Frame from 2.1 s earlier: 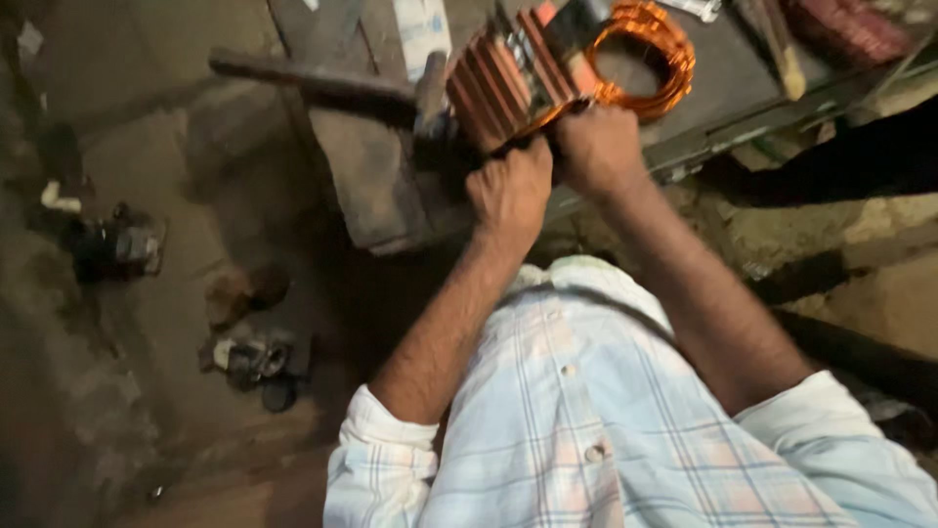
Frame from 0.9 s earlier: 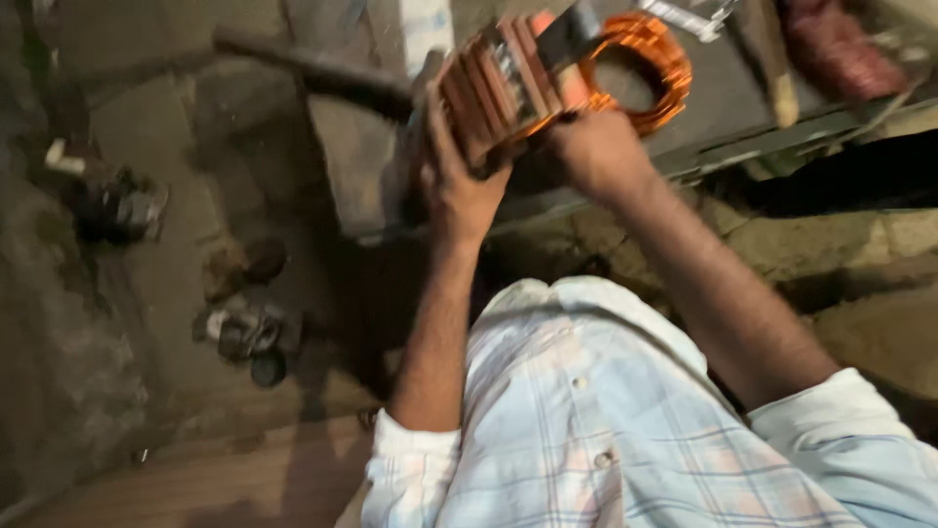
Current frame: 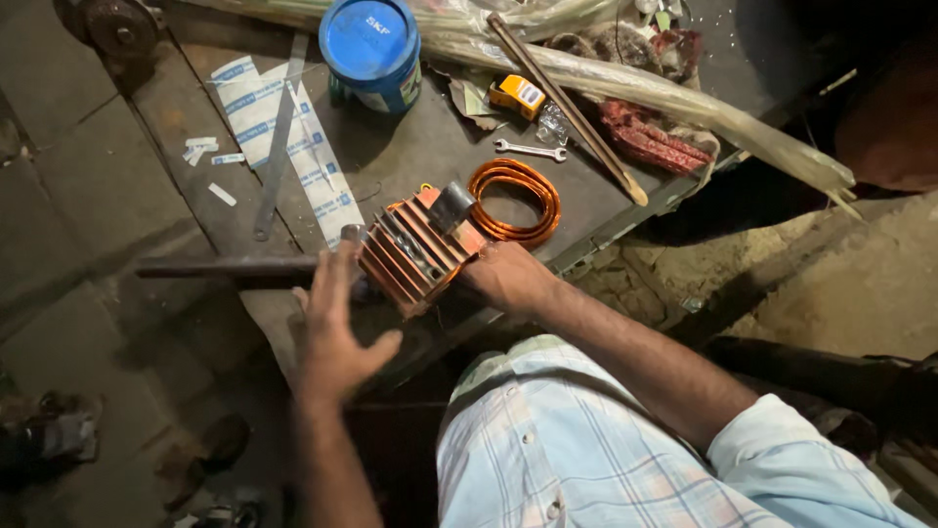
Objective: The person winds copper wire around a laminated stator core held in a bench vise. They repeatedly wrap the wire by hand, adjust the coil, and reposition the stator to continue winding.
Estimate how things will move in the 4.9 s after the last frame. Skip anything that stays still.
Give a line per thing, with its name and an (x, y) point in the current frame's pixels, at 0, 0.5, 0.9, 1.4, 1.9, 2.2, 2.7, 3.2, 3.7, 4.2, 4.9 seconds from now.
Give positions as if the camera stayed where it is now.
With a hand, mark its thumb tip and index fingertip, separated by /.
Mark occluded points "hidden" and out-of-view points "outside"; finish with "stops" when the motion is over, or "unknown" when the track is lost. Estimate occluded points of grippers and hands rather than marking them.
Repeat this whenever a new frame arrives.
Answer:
orange finned stator housing: (421, 249) (430, 248) (430, 248) (424, 244) (420, 247) (423, 252) (426, 224) (403, 233) (398, 230) (400, 229) (408, 260)
left hand: (407, 323)/(331, 242) (413, 274)/(408, 245) (417, 273)/(407, 250) (412, 263)/(403, 243) (408, 265)/(404, 244) (411, 271)/(407, 246) (409, 260)/(394, 209) (421, 310)/(338, 271) (425, 269)/(328, 251) (417, 269)/(330, 250) (429, 289)/(339, 265)
right hand: (477, 282)/(472, 275) (481, 287)/(470, 276) (469, 281)/(455, 266) (472, 299)/(460, 279) (476, 286)/(453, 273) (474, 288)/(465, 280) (486, 279)/(464, 263) (475, 261)/(490, 251) (448, 241)/(442, 192) (441, 252)/(426, 211) (446, 262)/(441, 227)

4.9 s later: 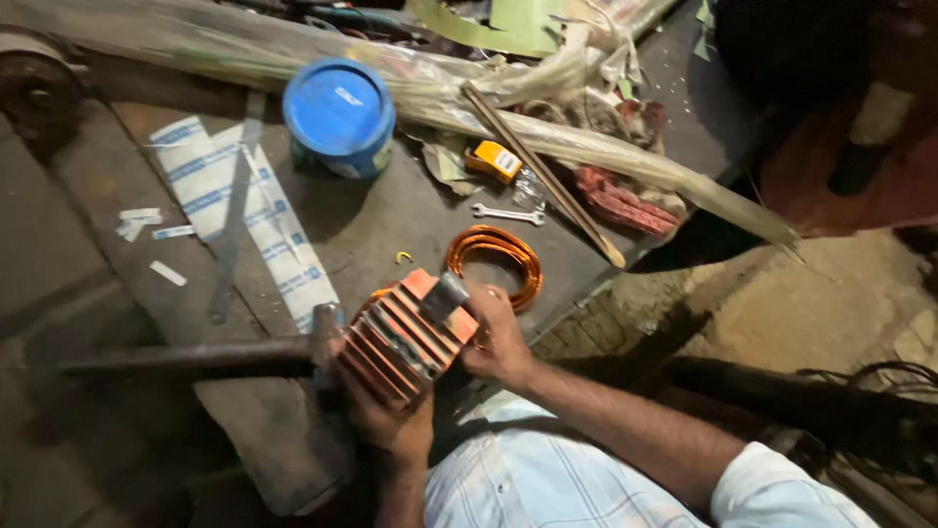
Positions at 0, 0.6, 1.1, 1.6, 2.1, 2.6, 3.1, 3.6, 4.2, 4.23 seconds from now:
orange finned stator housing: (407, 337) (403, 293) (415, 309) (417, 303) (411, 326) (429, 331) (420, 306) (394, 305) (416, 303) (419, 303)
left hand: (429, 367)/(335, 349) (422, 342)/(330, 327) (435, 348)/(335, 336) (441, 344)/(351, 337) (453, 362)/(350, 354) (458, 364)/(375, 350) (444, 340)/(392, 307) (315, 349)/(308, 289) (352, 318)/(350, 294) (352, 316)/(351, 295)
right hand: (445, 336)/(440, 301) (454, 326)/(441, 283) (468, 335)/(462, 281) (471, 347)/(474, 334) (471, 336)/(480, 285) (483, 340)/(467, 303) (470, 327)/(465, 284) (454, 366)/(431, 339) (453, 338)/(451, 333) (454, 339)/(451, 334)

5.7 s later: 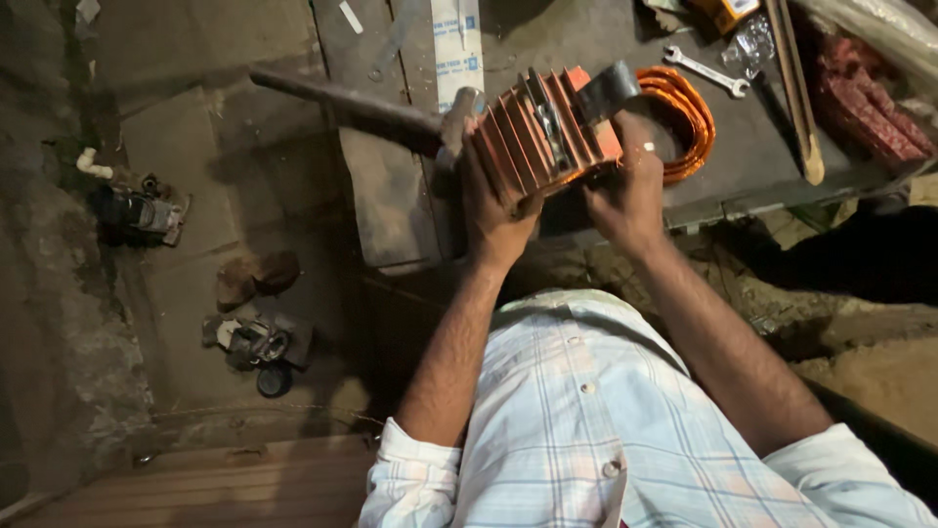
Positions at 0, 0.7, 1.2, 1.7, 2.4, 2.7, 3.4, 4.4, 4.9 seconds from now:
orange finned stator housing: (542, 135) (558, 157) (559, 164) (565, 135) (565, 135) (565, 135) (543, 152) (558, 161) (558, 161)
small copper wire coil: (664, 126) (664, 126) (664, 126) (664, 126) (664, 126) (664, 126) (649, 138) (682, 234) (654, 238)
left hand: (551, 184)/(466, 132) (562, 202)/(480, 144) (556, 201)/(477, 147) (545, 231)/(481, 148) (537, 256)/(517, 223) (512, 234)/(492, 199) (539, 213)/(486, 103) (664, 249)/(651, 247) (621, 268)/(618, 242)
right hand: (583, 169)/(614, 104) (601, 184)/(604, 162) (585, 190)/(609, 147) (694, 184)/(745, 113) (617, 268)/(607, 223) (650, 205)/(649, 181) (700, 172)/(666, 143) (702, 247)/(669, 201) (718, 231)/(662, 203)

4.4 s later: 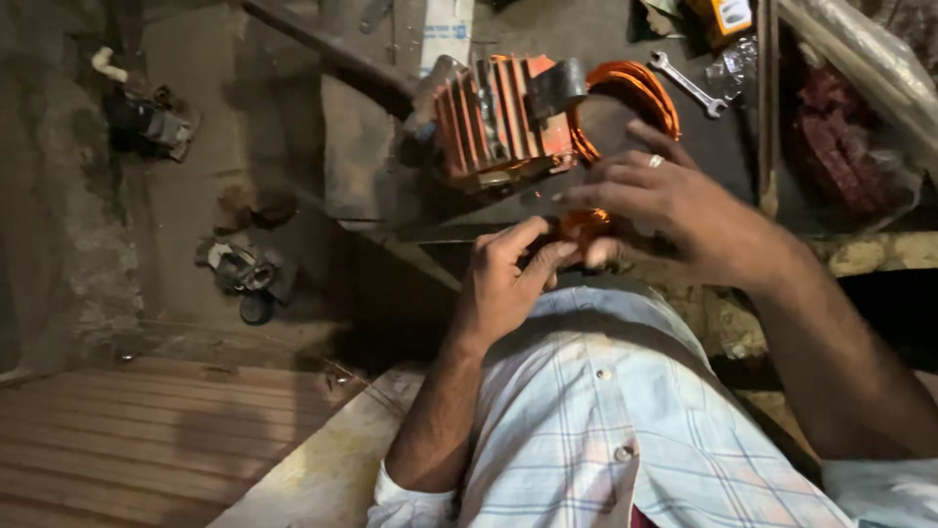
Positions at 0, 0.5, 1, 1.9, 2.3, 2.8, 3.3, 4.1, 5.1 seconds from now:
small copper wire coil: (586, 235) (554, 231) (547, 239) (544, 242) (537, 234) (528, 242) (528, 243) (534, 224) (525, 226)
left hand: (566, 246)/(559, 243) (515, 255)/(522, 229) (509, 232)/(529, 223) (509, 224)/(526, 221) (515, 225)/(519, 218) (504, 232)/(516, 209) (502, 226)/(508, 217) (508, 213)/(510, 204) (507, 214)/(521, 198)
right hand: (597, 251)/(573, 194) (619, 238)/(561, 194) (603, 233)/(549, 204) (575, 221)/(541, 197) (556, 227)/(554, 229) (530, 224)/(532, 204) (542, 225)/(546, 215) (555, 215)/(556, 197) (543, 223)/(543, 200)

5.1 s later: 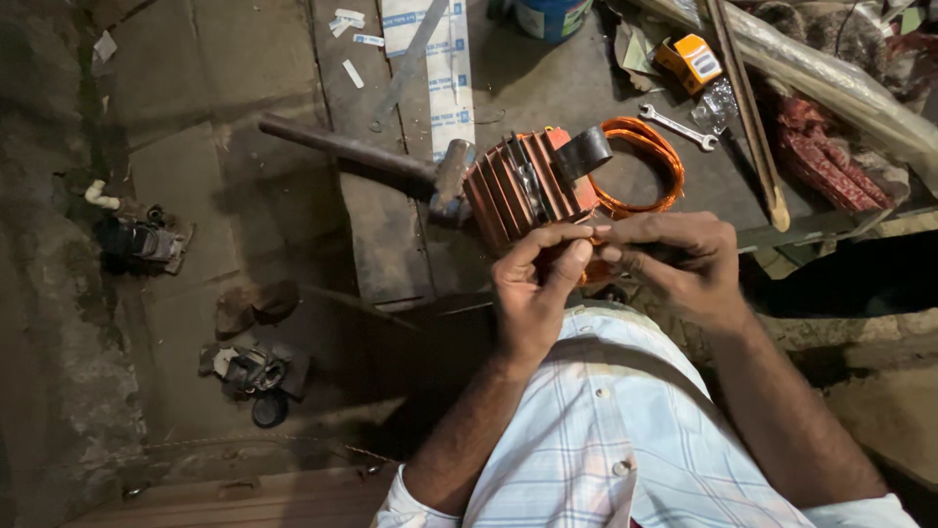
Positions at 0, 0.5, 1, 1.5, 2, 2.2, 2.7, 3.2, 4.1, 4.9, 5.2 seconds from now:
orange finned stator housing: (529, 185) (529, 185) (529, 185) (547, 183) (533, 169) (529, 169) (513, 174) (518, 184) (508, 183) (496, 179) (506, 177)
hammer: (378, 158) (378, 158) (378, 158) (378, 158) (378, 158) (378, 158) (378, 158) (388, 151) (461, 74) (491, 102) (491, 102)
small copper wire coil: (598, 257) (625, 255) (649, 246) (652, 245) (634, 231) (626, 227) (575, 237) (583, 238) (574, 239) (582, 211) (610, 224)
left hand: (584, 249)/(591, 233) (601, 257)/(615, 235) (572, 215)/(565, 193) (564, 158)/(540, 180) (516, 155)/(509, 176) (524, 168)/(517, 188) (454, 210)/(454, 204) (417, 182)/(427, 145) (486, 119)/(503, 88) (480, 150)/(487, 109) (489, 179)/(480, 189)
right hand: (611, 250)/(606, 230) (615, 311)/(669, 193) (610, 280)/(658, 213) (602, 277)/(657, 212) (595, 265)/(639, 195) (577, 260)/(630, 188) (546, 283)/(562, 197) (562, 285)/(575, 196) (546, 272)/(563, 188) (555, 262)/(564, 163) (584, 274)/(601, 177)

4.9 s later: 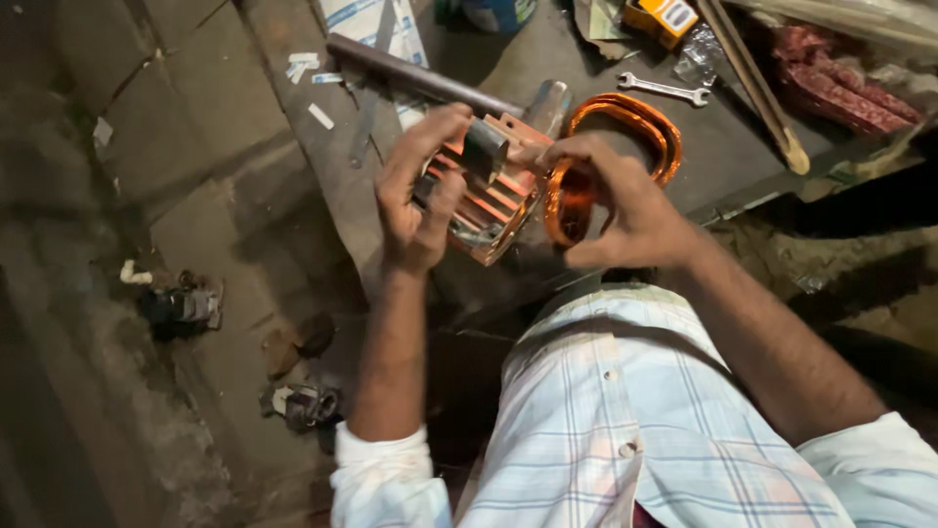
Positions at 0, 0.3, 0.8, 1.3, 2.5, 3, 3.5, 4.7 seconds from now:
small copper wire coil: (575, 202) (608, 208) (652, 211) (682, 190) (667, 198) (629, 234) (621, 258) (633, 222)
left hand: (450, 174)/(450, 125) (468, 199)/(464, 208) (471, 174)/(479, 189) (604, 235)/(565, 181) (635, 202)/(627, 192) (624, 236)/(610, 166) (590, 233)/(611, 232) (581, 240)/(573, 214)
right hand: (560, 261)/(543, 158) (593, 266)/(587, 161) (628, 255)/(637, 166) (657, 239)/(667, 149) (660, 250)/(639, 154) (598, 266)/(600, 188) (587, 283)/(582, 226) (610, 254)/(611, 206)

